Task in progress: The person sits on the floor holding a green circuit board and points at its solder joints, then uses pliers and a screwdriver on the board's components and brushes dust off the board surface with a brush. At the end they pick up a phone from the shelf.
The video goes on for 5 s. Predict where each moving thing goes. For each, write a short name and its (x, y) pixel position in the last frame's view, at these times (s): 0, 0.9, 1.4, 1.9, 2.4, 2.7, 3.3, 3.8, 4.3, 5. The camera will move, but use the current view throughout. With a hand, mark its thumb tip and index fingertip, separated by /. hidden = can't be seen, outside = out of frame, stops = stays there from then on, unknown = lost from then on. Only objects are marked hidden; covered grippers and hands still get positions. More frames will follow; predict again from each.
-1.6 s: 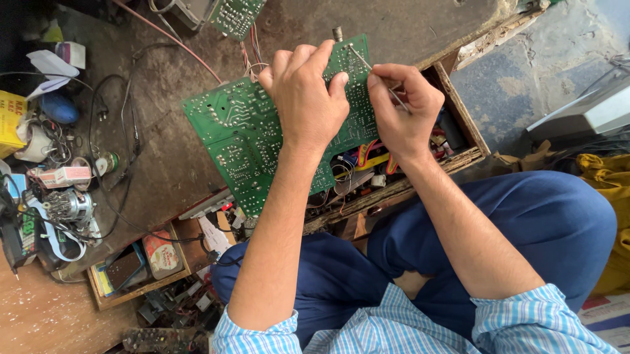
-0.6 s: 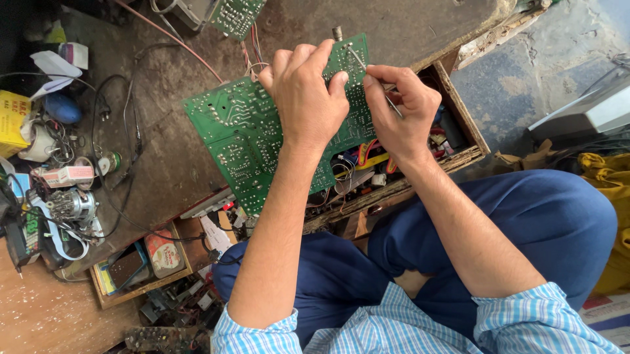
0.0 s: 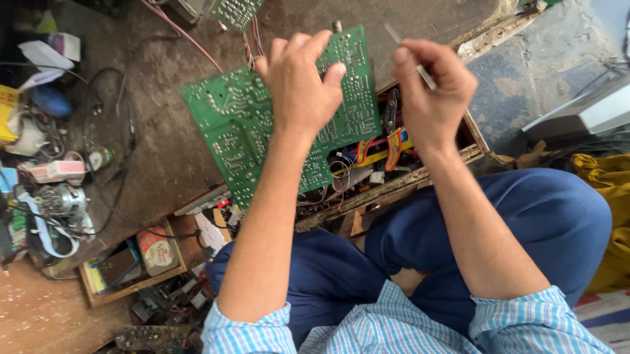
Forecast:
green circuit board: (279, 116) (293, 107) (293, 107) (293, 107) (293, 107) (293, 107) (293, 107) (293, 107) (295, 105) (303, 94)
small yellow-handled screwdriver: (411, 59) hidden hidden hidden hidden hidden hidden (412, 23) stops
yellow toothbrush: (374, 157) (374, 157) (374, 157) (358, 165) (359, 170) (355, 174) (287, 237) (408, 121) (394, 67) (343, 163)
red and yellow pliers: (386, 136) (386, 136) (381, 137) (368, 147) (370, 146) (367, 143) (378, 142) stops
left hand: (342, 66)/(329, 34) (288, 222)/(272, 224) unknown
right hand: (404, 50)/(405, 41) (407, 144)/(411, 137) (392, 157)/(399, 151) (383, 165)/(378, 152) (380, 169)/(375, 157) (375, 173)/(364, 155) (413, 172)/(404, 157) (428, 166)/(419, 137) (442, 96)/(406, 74) (389, 156)/(362, 146)

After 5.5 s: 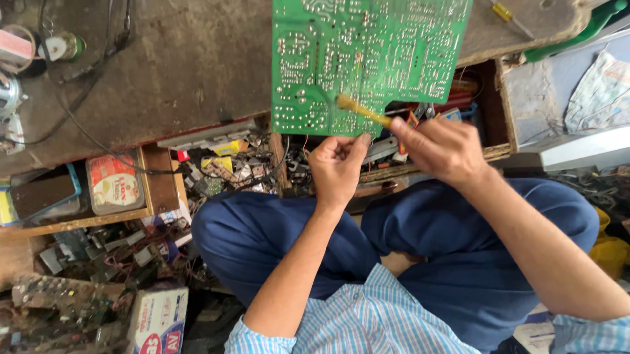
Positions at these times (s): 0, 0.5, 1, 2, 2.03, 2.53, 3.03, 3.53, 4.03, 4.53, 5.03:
green circuit board: (365, 52) (362, 54) (360, 56) (364, 49) (364, 50) (367, 45) (378, 43) (375, 48) (372, 49) (372, 50) (377, 52)
yellow toothbrush: (376, 117) (415, 81) (441, 61) (391, 52) (383, 57) (325, 50) (360, 41) (369, 97) (407, 92) (406, 110) (438, 92)
left hand: (364, 137)/(363, 142) (364, 137)/(363, 141) (362, 137)/(361, 143) (371, 138)/(370, 142) (372, 138)/(371, 142) (383, 135)/(381, 140) (381, 139)/(378, 138) (388, 136)/(387, 136) (388, 132)/(388, 134) (387, 133)/(387, 134) (282, 140)/(279, 135)
right hand: (414, 125)/(404, 111) (442, 113)/(432, 92) (445, 114)/(434, 97) (428, 88)/(422, 65) (422, 88)/(413, 65) (358, 95)/(344, 61) (359, 125)/(343, 95) (389, 148)/(385, 117) (419, 135)/(424, 106) (419, 153)/(413, 128) (443, 129)/(447, 104)

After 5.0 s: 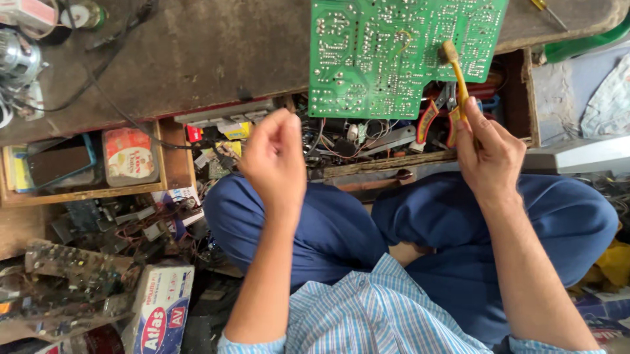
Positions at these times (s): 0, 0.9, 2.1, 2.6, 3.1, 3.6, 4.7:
yellow toothbrush: (461, 85) (350, 133) (421, 74) (461, 59) (471, 73) (426, 110) (448, 144)
left hand: (301, 122)/(298, 117) (320, 116)/(320, 112) (331, 129)/(324, 85) (334, 131)/(325, 88) (334, 122)/(322, 86) (334, 114)/(325, 80) (318, 99)/(307, 78)
right hand: (462, 122)/(469, 97) (371, 170)/(374, 146) (407, 127)/(411, 97) (432, 92)/(431, 97) (458, 126)/(473, 98) (416, 152)/(424, 128) (477, 150)/(472, 135)

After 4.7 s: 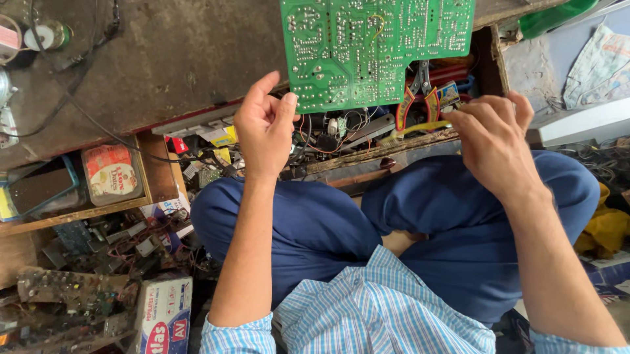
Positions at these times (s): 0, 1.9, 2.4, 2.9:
green circuit board: (372, 26) (398, 26) stops
yellow toothbrush: (425, 126) (404, 120) stops
phone in blue case: (41, 189) (41, 189) (74, 184) (79, 215)
left hand: (292, 95)/(279, 75) (54, 199)/(40, 210) (88, 197)/(78, 168) (119, 231)/(85, 202)

